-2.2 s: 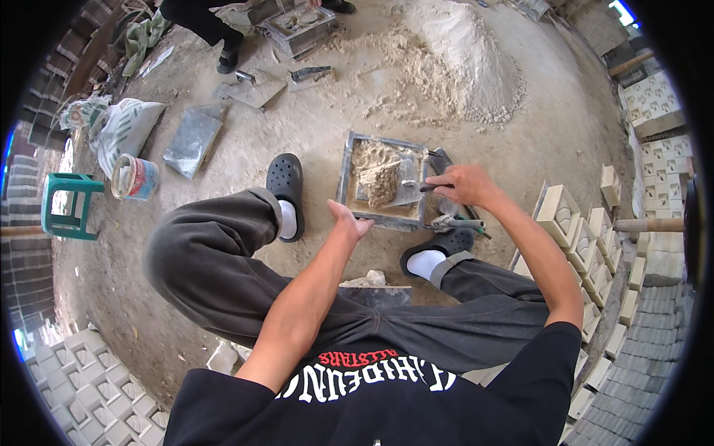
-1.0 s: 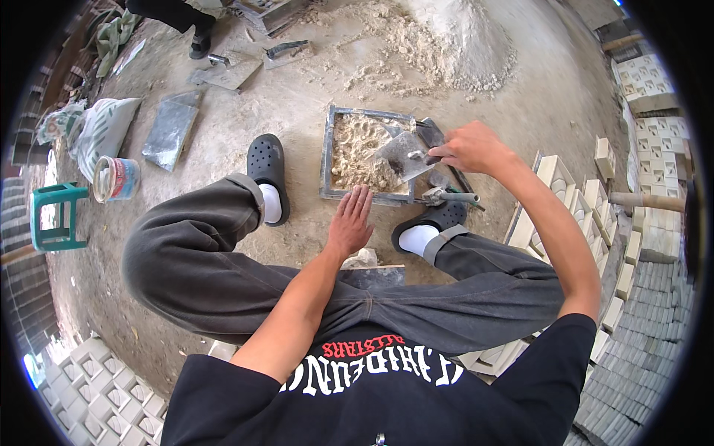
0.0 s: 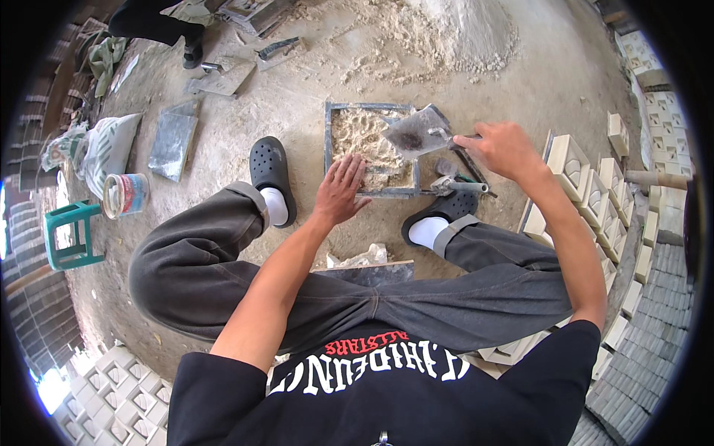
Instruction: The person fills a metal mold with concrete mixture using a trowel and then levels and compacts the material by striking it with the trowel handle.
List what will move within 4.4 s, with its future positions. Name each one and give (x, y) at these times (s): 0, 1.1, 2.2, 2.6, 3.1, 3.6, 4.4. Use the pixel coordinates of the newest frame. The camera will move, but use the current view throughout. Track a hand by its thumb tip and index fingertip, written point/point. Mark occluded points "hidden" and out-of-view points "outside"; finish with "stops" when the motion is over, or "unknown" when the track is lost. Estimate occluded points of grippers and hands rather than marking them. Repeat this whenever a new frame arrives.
left hand: (372, 199)/(363, 161) (382, 212)/(364, 173) (364, 196)/(363, 173) (364, 185)/(354, 182) (357, 181)/(350, 179) (404, 205)/(389, 171) (370, 153)/(354, 119)

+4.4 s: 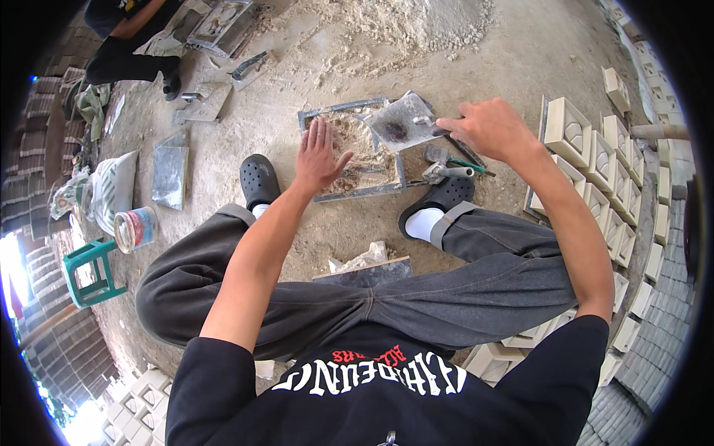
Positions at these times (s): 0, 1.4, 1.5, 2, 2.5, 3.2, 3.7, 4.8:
square-bladed metal trowel with black handle: (409, 122) (399, 92) (395, 77) (345, 34) (346, 31) (379, 134) (355, 137) (401, 134)
left hand: (352, 154)/(330, 122) (324, 139)/(324, 129) (331, 140)/(326, 121) (346, 149)/(327, 120) (346, 148)/(326, 119) (299, 127)/(291, 110) (318, 138)/(312, 117) (353, 160)/(346, 130)
right hand: (454, 126)/(444, 123) (435, 105)/(431, 94) (419, 87)/(419, 80) (353, 37)/(358, 35) (359, 35)/(364, 31) (416, 130)/(410, 119) (381, 129)/(377, 123) (436, 146)/(431, 136)

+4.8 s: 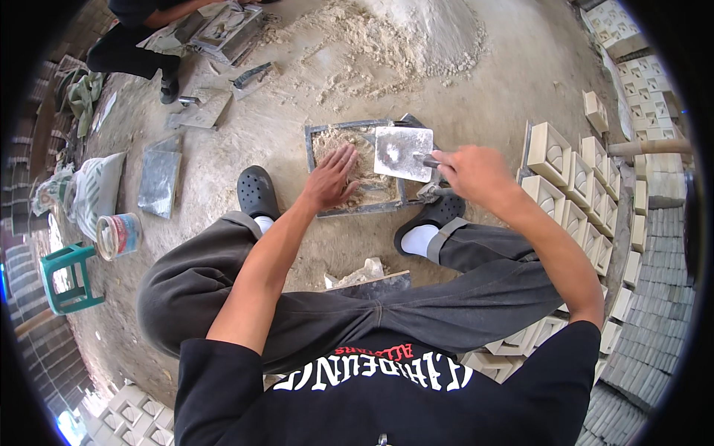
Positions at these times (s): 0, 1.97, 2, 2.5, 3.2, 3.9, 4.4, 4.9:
square-bladed metal trowel with black handle: (409, 155) (447, 122) (448, 122) (449, 137) (447, 128) stops
metal tamper with pipe handle and square head: (436, 192) (436, 192) (436, 192) (436, 192) (436, 192) (438, 190) (444, 177) (365, 140)
left hand: (356, 178)/(350, 148) (398, 202)/(385, 165) (398, 199)/(383, 162) (363, 173)/(338, 142) (351, 158)/(332, 128) (334, 136)/(328, 134) (357, 194)/(329, 166) (330, 179)/(307, 165)
right hand: (444, 167)/(439, 158) (471, 135)/(471, 131) (470, 135)/(471, 134) (461, 157)/(466, 162) (472, 160)/(444, 172) (456, 169)/(450, 186) (480, 144)/(470, 174) (392, 94)/(396, 125)

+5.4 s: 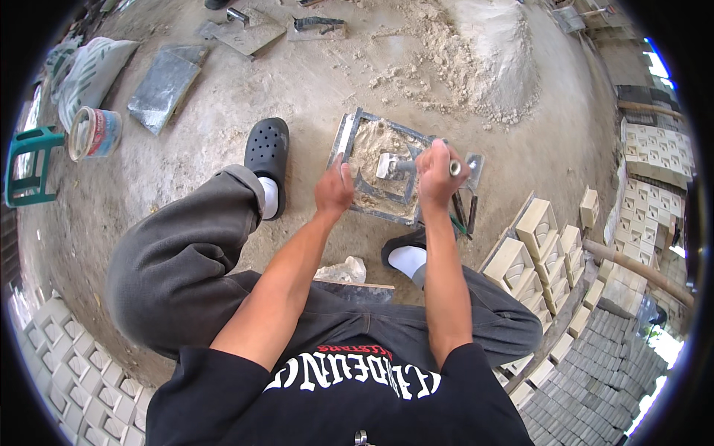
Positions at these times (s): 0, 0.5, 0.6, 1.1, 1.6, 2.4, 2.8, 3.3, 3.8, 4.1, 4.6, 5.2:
metal tamper with pipe handle and square head: (406, 166) (415, 174) (419, 178) (415, 180) (419, 181) (425, 184) (426, 184) (419, 181) (407, 179) (406, 175) (401, 177) (407, 176)
right hand: (444, 142)/(433, 165) (457, 154)/(446, 179) (463, 160)/(449, 185) (456, 160)/(446, 184) (459, 158)/(448, 183) (466, 165)/(454, 189) (468, 167)/(452, 191) (458, 163)/(445, 187) (442, 157)/(429, 179) (444, 155)/(429, 179) (437, 153)/(422, 178) (453, 154)/(437, 179)

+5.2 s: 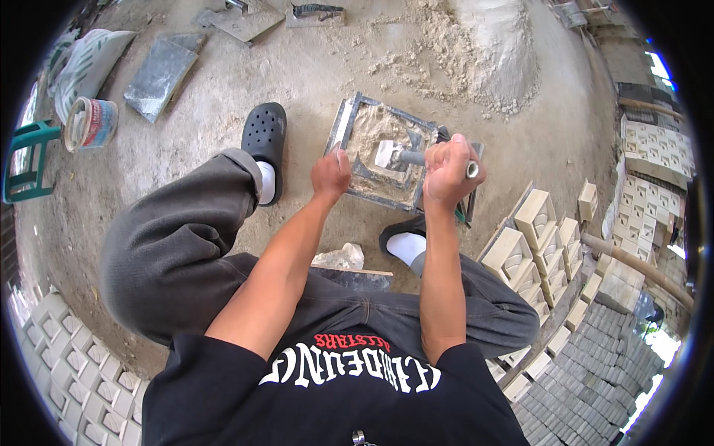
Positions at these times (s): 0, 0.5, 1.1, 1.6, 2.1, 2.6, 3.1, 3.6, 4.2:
metal tamper with pipe handle and square head: (411, 158) (396, 152) (402, 149) (403, 142) (391, 145) (392, 143) (399, 153) (406, 150) (416, 126)
left hand: (342, 149)/(342, 153) (343, 151)/(343, 152) (342, 150)/(341, 144) (344, 151)/(340, 141) (347, 152)/(342, 139) (348, 154)/(340, 132) (367, 180)/(361, 142) (373, 174)/(343, 131) (362, 203)/(343, 131)
right hand: (458, 136)/(441, 162) (428, 131)/(418, 158) (442, 117)/(427, 145) (443, 118)/(429, 147) (417, 117)/(411, 145) (417, 111)/(413, 141) (422, 128)/(415, 153) (432, 123)/(423, 147) (459, 88)/(443, 112)

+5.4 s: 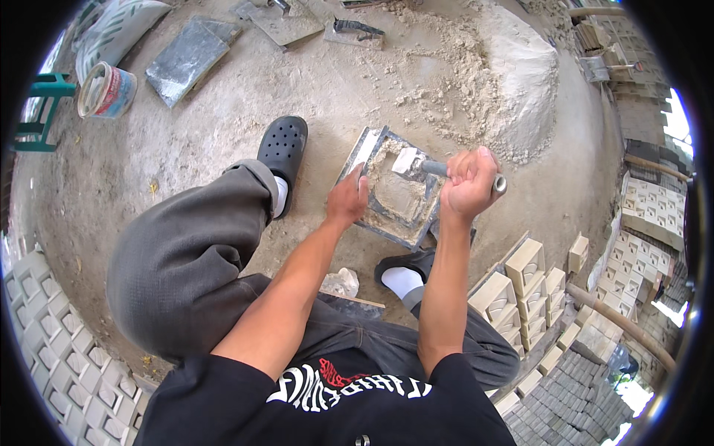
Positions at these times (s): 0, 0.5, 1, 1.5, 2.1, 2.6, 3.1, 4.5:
metal tamper with pipe handle and square head: (433, 168) (418, 165) (410, 154) (416, 152) (416, 154) (411, 149) (448, 165) (437, 161)
left hand: (365, 180)/(361, 163) (371, 187)/(364, 156) (373, 191)/(365, 156) stops
right hand: (479, 149)/(467, 176) (460, 150)/(448, 176) (450, 140)/(439, 164) (454, 136)/(444, 158) (453, 132)/(443, 156) (442, 130)/(433, 153) (496, 155)/(485, 179) (491, 139)/(481, 163)

